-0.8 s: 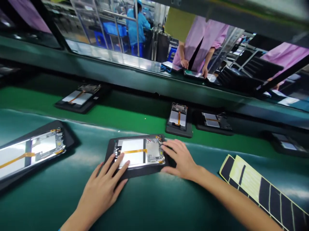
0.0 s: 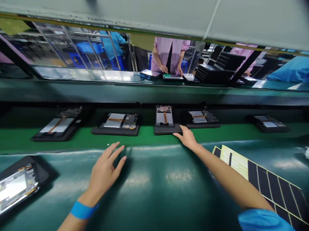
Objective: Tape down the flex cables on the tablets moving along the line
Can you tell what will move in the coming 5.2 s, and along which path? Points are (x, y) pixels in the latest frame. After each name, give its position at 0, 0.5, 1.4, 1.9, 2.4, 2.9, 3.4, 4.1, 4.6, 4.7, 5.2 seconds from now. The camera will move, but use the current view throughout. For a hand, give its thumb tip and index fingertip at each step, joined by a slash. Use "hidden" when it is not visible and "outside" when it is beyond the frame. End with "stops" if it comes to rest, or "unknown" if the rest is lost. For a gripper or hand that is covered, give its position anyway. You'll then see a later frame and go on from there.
open tablet on black foam tray: (165, 119) (167, 122) (161, 171) (164, 170) (163, 169) (163, 169) stops
left hand: (124, 157)/(124, 147) (137, 177)/(140, 167) (124, 187)/(127, 183) (144, 171)/(142, 174) (140, 180)/(144, 171) (143, 184)/(146, 172) (143, 185)/(146, 173) stops
right hand: (174, 133)/(178, 126) (174, 127)/(177, 129) (145, 207)/(137, 204) (153, 184)/(150, 167) (151, 186)/(149, 168) (150, 189)/(148, 169) (151, 189)/(148, 169) (155, 182)/(147, 170) (156, 181)/(147, 171) stops

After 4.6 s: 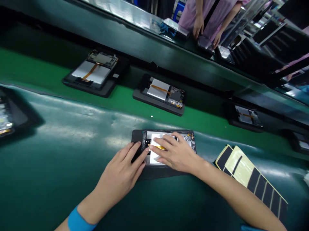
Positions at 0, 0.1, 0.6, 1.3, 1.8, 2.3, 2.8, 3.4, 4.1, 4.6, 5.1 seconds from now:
open tablet on black foam tray: (165, 150) (167, 150) (168, 150) (167, 154) (169, 161) (169, 161) (165, 160) (166, 160) (171, 153) (197, 161) (277, 128)
small black tape piece: hidden hidden hidden hidden (115, 168) (126, 162) (149, 145) (149, 145) (148, 145) (159, 148) hidden
left hand: (142, 162)/(149, 150) (143, 162)/(148, 150) (143, 163)/(149, 149) (143, 165)/(151, 149) (96, 182)/(112, 134) (110, 178)/(120, 132) (130, 165)/(143, 153) (145, 165)/(154, 150) (143, 162)/(143, 144) (150, 170)/(151, 150) (142, 153)/(144, 139)
right hand: (158, 160)/(150, 147) (158, 159)/(151, 147) (159, 158)/(152, 148) (158, 156)/(152, 146) (132, 169)/(129, 169) (130, 162)/(132, 169) (152, 148)/(156, 151) (150, 144)/(152, 148) (202, 157)/(202, 146) (208, 154)/(202, 142) unknown

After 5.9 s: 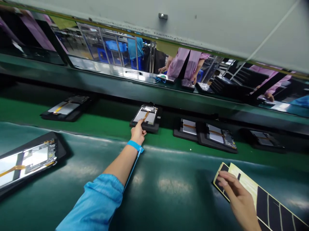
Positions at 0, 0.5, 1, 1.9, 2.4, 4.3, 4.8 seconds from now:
open tablet on black foam tray: (146, 117) (145, 144) (142, 198) (159, 190) (165, 188) (153, 190) (152, 190)
right hand: (220, 179)/(218, 176) (192, 175)/(192, 158) (186, 196)/(184, 181) (184, 206)/(179, 201) (143, 205)/(142, 188) (137, 207)/(137, 188) (177, 201)/(174, 186)

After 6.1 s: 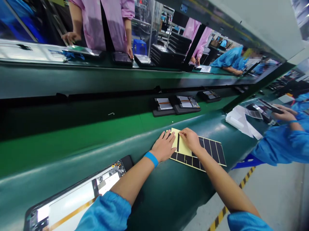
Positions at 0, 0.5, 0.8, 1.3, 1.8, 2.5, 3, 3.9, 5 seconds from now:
long black tape strip: (178, 142) (178, 143) (178, 146) (199, 183) (186, 223) outside hidden outside outside
left hand: (177, 148)/(176, 137) (177, 149)/(176, 137) (177, 148)/(176, 137) (175, 147)/(177, 138) (162, 149)/(174, 140) (81, 214)/(122, 184) outside/(57, 196) outside/(32, 197) outside/(2, 213)
right hand: (180, 133)/(179, 135) (180, 132)/(179, 135) (185, 140)/(185, 142) (205, 178)/(203, 181) (192, 191)/(188, 197) (103, 203)/(106, 186) (103, 209)/(92, 206) outside outside

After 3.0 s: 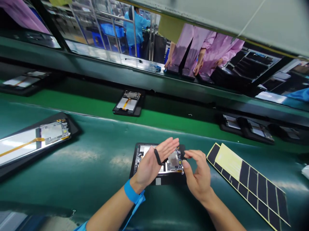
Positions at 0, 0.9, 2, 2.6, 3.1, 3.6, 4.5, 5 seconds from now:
long black tape strip: (157, 157) (152, 158) (149, 158) (142, 156) (138, 166) (134, 167) hidden hidden
left hand: (153, 143)/(174, 139) (139, 139)/(165, 133) (139, 140)/(160, 133) (129, 143)/(150, 130) (155, 163)/(158, 163) (146, 164)/(152, 165) (132, 176)/(140, 167) (140, 174)/(146, 159)
right hand: (186, 160)/(185, 154) (169, 163)/(167, 163) (164, 163)/(164, 168) (161, 166)/(162, 172) (159, 168)/(156, 167) (153, 165)/(151, 162) (144, 159)/(145, 162) (145, 154)/(144, 153)

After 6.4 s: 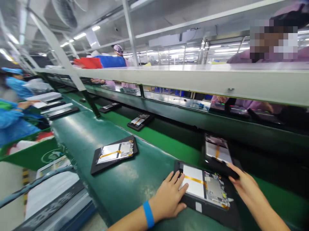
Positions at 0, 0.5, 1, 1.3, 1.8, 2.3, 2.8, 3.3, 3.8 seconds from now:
open tablet on black foam tray: (203, 187) (200, 154) (208, 154) stops
open tablet on black foam tray: (218, 153) (215, 177) (210, 216) (210, 215) (210, 215) (211, 216) (210, 215) (211, 214) (209, 212)
left hand: (188, 208)/(189, 184) (187, 160)/(188, 153) (173, 183)/(176, 180) (179, 196)/(180, 197) (178, 197)/(181, 197) (177, 211)/(185, 201) (177, 211)/(184, 201) (178, 212)/(187, 202) (152, 183)/(161, 164)

